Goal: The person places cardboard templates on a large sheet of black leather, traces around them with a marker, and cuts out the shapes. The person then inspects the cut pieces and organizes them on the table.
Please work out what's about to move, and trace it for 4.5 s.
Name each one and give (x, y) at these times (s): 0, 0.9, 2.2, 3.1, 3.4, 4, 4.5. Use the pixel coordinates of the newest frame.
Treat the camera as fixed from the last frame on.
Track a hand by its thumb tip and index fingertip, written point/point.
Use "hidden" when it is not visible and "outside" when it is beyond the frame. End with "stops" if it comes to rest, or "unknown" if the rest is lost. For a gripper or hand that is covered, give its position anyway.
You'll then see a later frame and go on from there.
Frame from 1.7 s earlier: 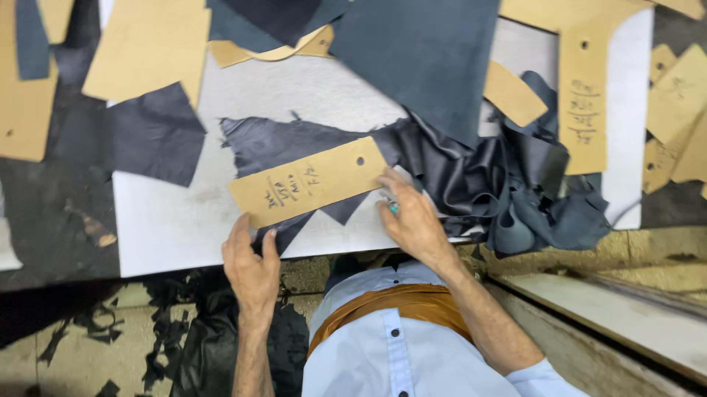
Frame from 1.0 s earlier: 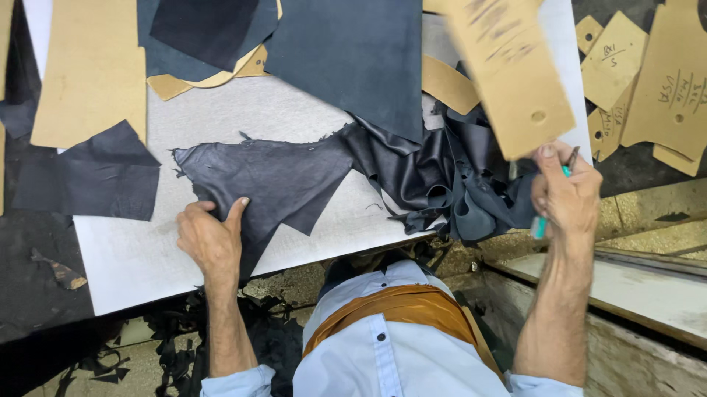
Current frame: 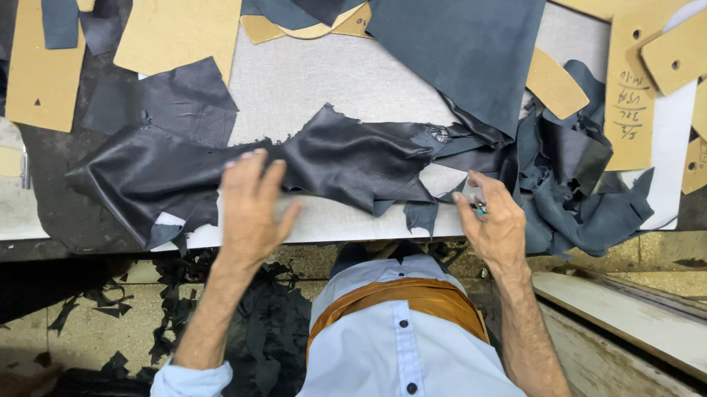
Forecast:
teal-handled cutting knife: (478, 206) (457, 158) (477, 130) (497, 183) (567, 183) (563, 179) (488, 236)
large ragged black leather piece: (337, 163) (348, 192) (351, 145) (360, 142) (367, 146) (367, 148) (350, 147)
left hand: (291, 196)/(269, 161) (291, 186)/(273, 153) (271, 184)/(232, 139) (288, 177)/(277, 141) (353, 211)/(318, 147) (302, 205)/(299, 164) (397, 215)/(396, 174)
right hand: (454, 199)/(469, 175) (433, 169)/(449, 138) (458, 123)/(479, 88) (488, 179)/(490, 168) (549, 177)/(558, 175) (535, 184)/(542, 160) (475, 235)/(476, 224)

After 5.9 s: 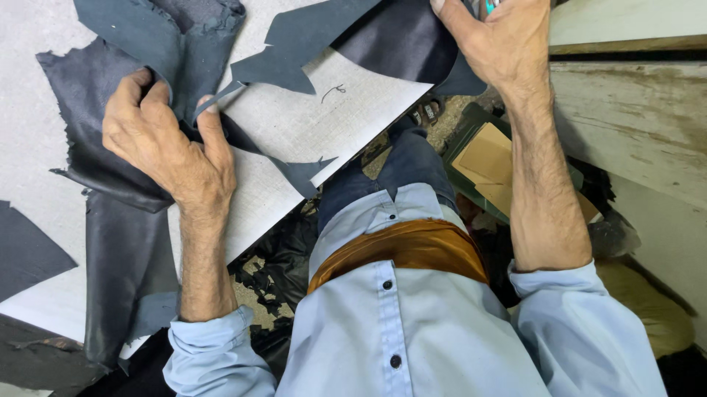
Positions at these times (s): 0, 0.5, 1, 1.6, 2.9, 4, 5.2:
teal-handled cutting knife: (489, 7) (472, 8) (455, 9) (425, 205) (438, 207) hidden (377, 52)
large ragged black leather piece: (116, 94) (107, 97) (74, 98) outside outside outside (187, 89)
jagged black and blue-grey leather offcut: hidden hidden hidden (425, 63) (414, 66) outside outside
left hand: (204, 104)/(168, 85) (223, 92)/(169, 71) (171, 96)/(115, 65) (398, 158)/(403, 139) (397, 112)/(400, 107) (140, 203)/(67, 198) (209, 163)/(198, 141)

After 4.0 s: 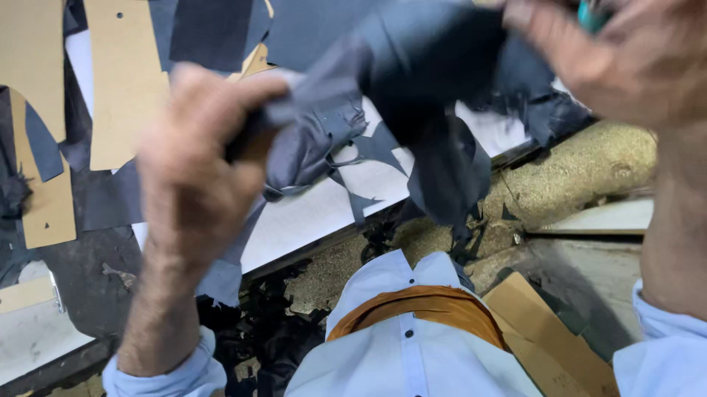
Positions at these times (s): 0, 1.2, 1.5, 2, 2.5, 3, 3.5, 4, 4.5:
teal-handled cutting knife: (591, 15) (422, 166) (401, 179) (418, 181) (378, 95) (366, 88) (432, 136) (450, 120) (477, 54)
large ragged black leather piece: (315, 143) (292, 159) (297, 164) (291, 170) (292, 147) (291, 134) stops
jagged black and blue-grey leather offcut: (431, 66) (361, 111) (364, 119) (362, 134) (350, 126) (323, 137) (359, 149) (344, 166) (370, 93)
left hand: (285, 135)/(277, 103) (283, 209)/(285, 191) (292, 219)/(294, 200) (261, 241)/(251, 208) (316, 156)/(301, 149) (271, 152)/(266, 148) (302, 203)/(298, 197) (223, 190)/(218, 191) (247, 211)/(259, 195)
right hand: (522, 91)/(511, 70) (398, 181)/(398, 153) (388, 185)/(389, 170) (402, 187)/(399, 169) (355, 104)/(358, 91) (353, 90)/(345, 81) (412, 134)/(408, 117) (441, 119)/(427, 104) (474, 37)/(443, 27)

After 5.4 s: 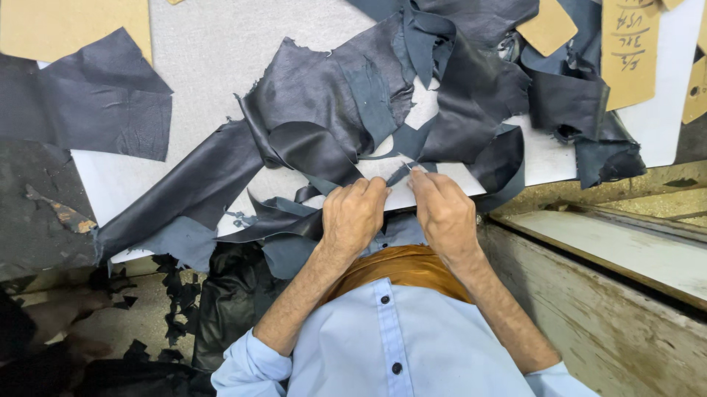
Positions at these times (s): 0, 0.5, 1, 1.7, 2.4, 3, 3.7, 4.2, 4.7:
teal-handled cutting knife: (413, 170) (441, 193) (417, 192) (348, 195) (402, 113) (595, 81) (621, 117) outside (681, 224)
large ragged black leather piece: (315, 105) (315, 105) (315, 105) (315, 105) (319, 95) (418, 128) (469, 126) (476, 113) (485, 96)
jagged black and blue-grey leather offcut: (458, 110) (465, 98) (425, 120) (401, 94) (441, 51) (547, 45) (589, 43) outside (671, 159)
thin leather trimming strip: (289, 226) (293, 223) (291, 149) (239, 114) (170, 246) (16, 293) hidden hidden hidden
left hand: (390, 191)/(378, 196) (388, 198)/(379, 198) (264, 137)/(260, 116) (179, 27)/(182, 16) (124, 238)/(108, 249) (121, 264)/(111, 280) (360, 185)/(352, 148) unknown
right hand: (414, 188)/(416, 173) (448, 209)/(449, 193) (389, 196)/(401, 149) (333, 205)/(340, 198) (384, 110)/(397, 101) (538, 59)/(551, 67) (617, 62)/(600, 86) outside outside/(689, 213)

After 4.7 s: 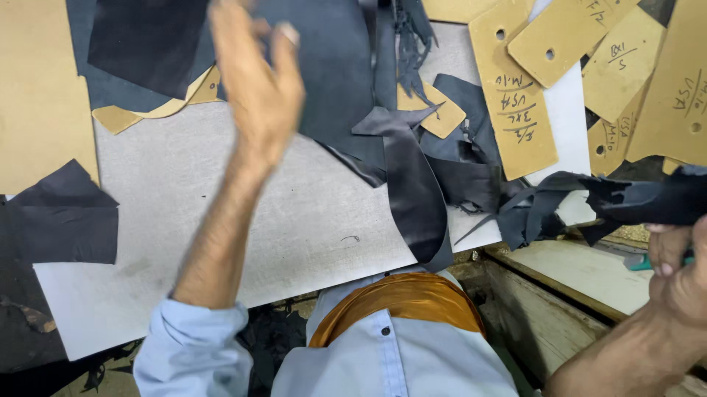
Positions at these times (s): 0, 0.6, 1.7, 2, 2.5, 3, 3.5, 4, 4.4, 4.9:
rectangular cardboard template marked F/2: (566, 33) (566, 33) (566, 33) (566, 33) (566, 33) (566, 33) (566, 33) (566, 33) (630, 4) (585, 121)
teal-handled cutting knife: (654, 261) (435, 211) (478, 208) (449, 314) outside outside (466, 335) (587, 112) (638, 80) (627, 193)
large ragged black leather piece: (411, 165) (401, 188) (248, 148) (212, 96) stops
jagged black and blue-grey leather offcut: (619, 201) (557, 124) stops
left hand: (288, 9)/outside (384, 163)/(382, 149) (219, 234)/(211, 199) (356, 272)/(339, 216) (377, 272)/(363, 208) (366, 269)/(352, 209) (389, 267)/(378, 205) (403, 269)/(389, 212) (410, 266)/(398, 210) (381, 260)/(354, 208)
right hand: outside/(661, 249) (416, 205)/(428, 183) (454, 202)/(470, 190) (423, 308)/(428, 308) (420, 376)/(423, 379) (410, 381)/(416, 384) (432, 333)/(429, 331) (582, 30)/(574, 37) outside (625, 139)/(630, 124)

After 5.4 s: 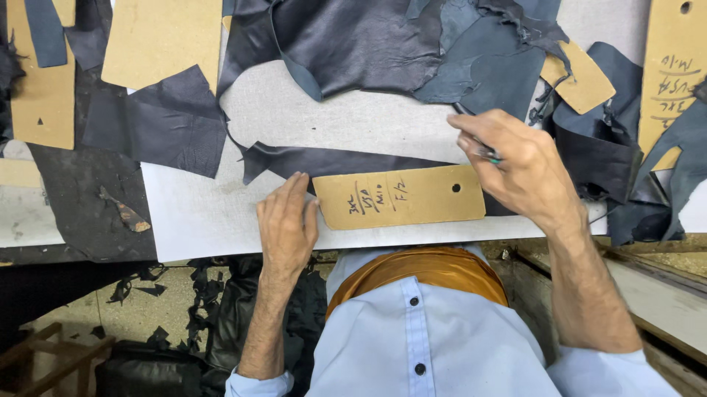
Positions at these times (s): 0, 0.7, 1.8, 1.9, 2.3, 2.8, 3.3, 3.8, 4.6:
rectangular cardboard template marked F/2: (398, 196) (390, 192) (552, 38) (552, 38) (552, 38) (586, 31) (678, 14) stops
teal-handled cutting knife: (484, 146) (479, 266) (589, 191) (647, 181) outside (578, 127) (616, 147) (653, 166) (664, 201)
jagged black and blue-grey leather offcut: (679, 143) (679, 143) (679, 143) (679, 143) (679, 143) (679, 143) (679, 143) (683, 116) (628, 155)
left hand: (320, 202)/(305, 176) (321, 218)/(312, 172) (368, 210)/(350, 161) (361, 211)/(343, 163) (361, 217)/(341, 171) (399, 209)/(364, 163) (408, 210)/(373, 165) (384, 209)/(352, 165) (379, 209)/(345, 163)
right hand: (474, 149)/(463, 125) (466, 252)/(463, 226) (574, 162)/(581, 144) (639, 154)/(659, 141) outside (554, 111)/(582, 82) (493, 122)/(530, 67) (627, 144)/(673, 125) (646, 181)/(683, 184)

